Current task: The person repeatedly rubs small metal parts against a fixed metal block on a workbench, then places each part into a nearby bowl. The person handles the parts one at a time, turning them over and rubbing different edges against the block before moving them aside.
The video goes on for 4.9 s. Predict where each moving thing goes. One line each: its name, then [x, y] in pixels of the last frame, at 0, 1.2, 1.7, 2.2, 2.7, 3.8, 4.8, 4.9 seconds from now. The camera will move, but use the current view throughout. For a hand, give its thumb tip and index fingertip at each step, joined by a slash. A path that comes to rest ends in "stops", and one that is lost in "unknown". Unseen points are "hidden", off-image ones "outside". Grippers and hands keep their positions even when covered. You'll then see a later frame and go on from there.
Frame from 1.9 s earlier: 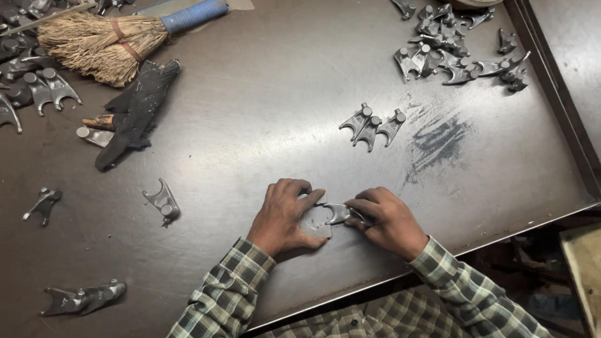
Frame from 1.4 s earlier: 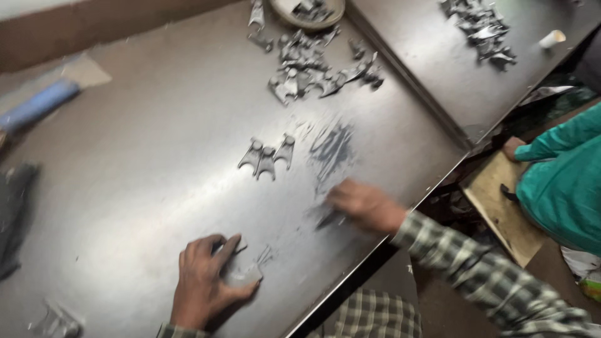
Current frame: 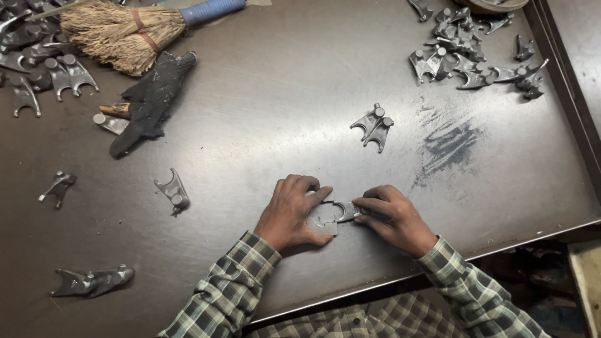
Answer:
metal shift fork: [379, 133] [354, 203] [347, 208] [353, 207] [373, 124] [407, 211] hidden hidden
metal shift fork: [368, 121] [368, 121] [368, 121] [368, 121] [377, 115] [397, 196] hidden hidden
left hand: [327, 241]/[327, 191] [329, 237]/[328, 189] [330, 235]/[330, 188] [331, 238]/[330, 189] [334, 233]/[332, 186] [344, 226]/[343, 178] [331, 155]/[334, 144] [332, 150]/[333, 138]
right hand: [358, 221]/[354, 200] [364, 210]/[357, 193] [358, 214]/[351, 195] [363, 216]/[357, 196] [389, 126]/[376, 107] [426, 196]/[417, 180] outside outside

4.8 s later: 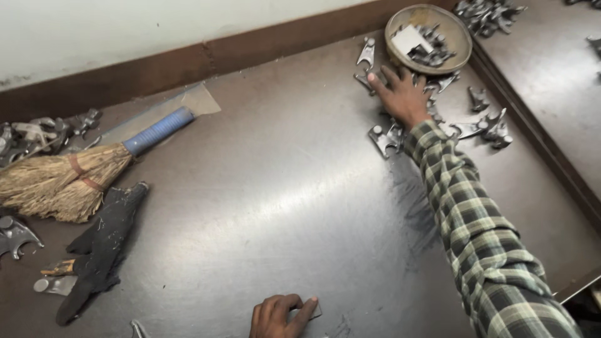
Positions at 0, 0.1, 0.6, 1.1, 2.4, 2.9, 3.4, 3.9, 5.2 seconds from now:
metal shift fork: hidden hidden hidden [387, 273] outside hidden hidden hidden hidden
metal shift fork: hidden hidden [380, 241] outside outside outside outside outside outside
metal shift fork: hidden hidden [332, 174] [351, 320] stops
left hand: [311, 318]/[313, 296] [311, 311]/[311, 288] outside/[318, 302] outside/[327, 327] outside outside outside outside outside
right hand: [364, 79]/[379, 67] [359, 79]/[371, 70] [339, 182]/[339, 161] [394, 299]/[377, 283] outside [424, 328]/[417, 316] outside outside outside

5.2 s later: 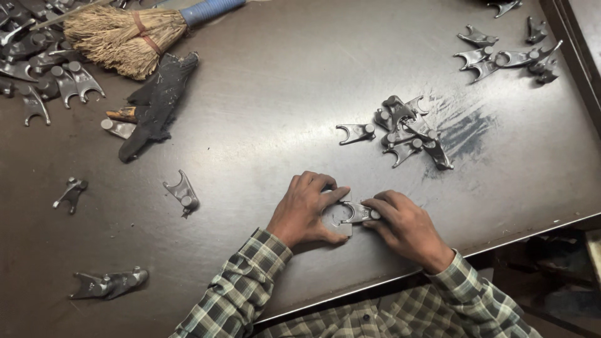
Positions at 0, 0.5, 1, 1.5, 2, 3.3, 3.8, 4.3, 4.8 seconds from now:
metal shift fork: [359, 213] [360, 216] [360, 225] [376, 243] hidden hidden hidden hidden hidden
metal shift fork: [438, 154] [438, 154] [438, 154] [438, 154] [438, 154] [365, 240] hidden hidden hidden
metal shift fork: [404, 151] [404, 151] [404, 151] [404, 151] [404, 151] [404, 151] [404, 151] [384, 218] [362, 243]
left hand: [342, 241]/[345, 192] [341, 243]/[344, 195] [342, 247]/[348, 197] [324, 260]/[329, 209] [329, 262]/[333, 211] [341, 260]/[340, 210] stops
right hand: [367, 222]/[365, 199] [372, 226]/[367, 203] [350, 230]/[357, 218] [375, 240]/[377, 245] [455, 180]/[472, 164] [366, 243]/[363, 230] [416, 188]/[418, 189] [389, 218]/[391, 200] [361, 243]/[359, 220]

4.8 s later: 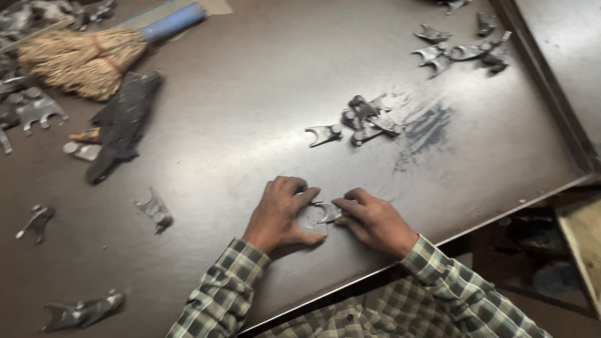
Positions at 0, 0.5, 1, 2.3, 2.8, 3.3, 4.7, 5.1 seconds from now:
metal shift fork: [365, 135] [365, 135] [364, 144] [340, 214] [333, 211] hidden hidden hidden
metal shift fork: [386, 124] [386, 124] [386, 124] [386, 124] [386, 124] [386, 124] [395, 134] [375, 194]
right hand: [338, 223]/[335, 201] [485, 147]/[471, 147] [345, 155]/[357, 139] [348, 222]/[343, 203] [343, 209]/[342, 197] [327, 149]/[333, 132] [389, 137]/[399, 122] [376, 201]/[378, 183]

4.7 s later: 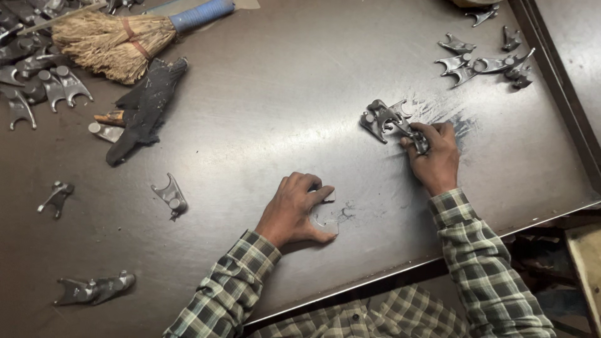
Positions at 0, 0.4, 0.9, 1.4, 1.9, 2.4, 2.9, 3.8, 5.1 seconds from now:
metal shift fork: [413, 137] [388, 198] [347, 214] hidden hidden hidden hidden hidden hidden
metal shift fork: [374, 126] [374, 126] [374, 126] [374, 126] [375, 127] [359, 200] [350, 215] hidden hidden
metal shift fork: [381, 112] [381, 112] [381, 112] [381, 112] [381, 112] [381, 112] [381, 112] [381, 112] [345, 212]
right hand: [404, 141]/[416, 127] [386, 207]/[389, 188] [342, 219]/[344, 199] [481, 150]/[462, 137] [375, 139]/[368, 119] [364, 206]/[366, 192] [359, 221]/[357, 206] [379, 132]/[386, 135] [352, 217]/[348, 199]

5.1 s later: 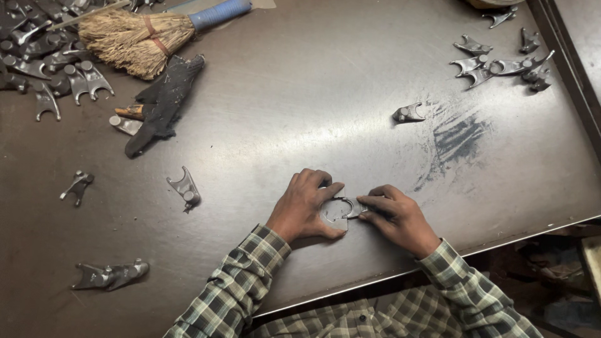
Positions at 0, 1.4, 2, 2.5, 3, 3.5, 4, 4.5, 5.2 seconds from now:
metal shift fork: [355, 207] [406, 175] [382, 209] [354, 220] [399, 221] hidden hidden hidden hidden
metal shift fork: [408, 114] [389, 190] [370, 202] [343, 210] [393, 206] hidden hidden hidden hidden
bunch of metal shift forks: [501, 66] [501, 66] [501, 66] [501, 66] [501, 66] [501, 66] [486, 36] [399, 63] [399, 63]
metal shift fork: [501, 17] [501, 17] [501, 17] [501, 17] [501, 17] [501, 17] [501, 17] [501, 17] [434, 29]
left hand: [340, 237]/[339, 189] [342, 228]/[339, 182] [338, 236]/[337, 189] [335, 235]/[333, 189] [327, 235]/[328, 185] [330, 223]/[332, 175] [332, 172]/[337, 161] [332, 165]/[335, 159] [327, 171]/[322, 168]
right hand: [361, 216]/[357, 197] [396, 173]/[410, 164] [388, 216]/[377, 186] [362, 225]/[354, 195] [396, 212]/[397, 197] [529, 51]/[565, 33] [473, 12]/[504, 9] outside [440, 24]/[441, 13]

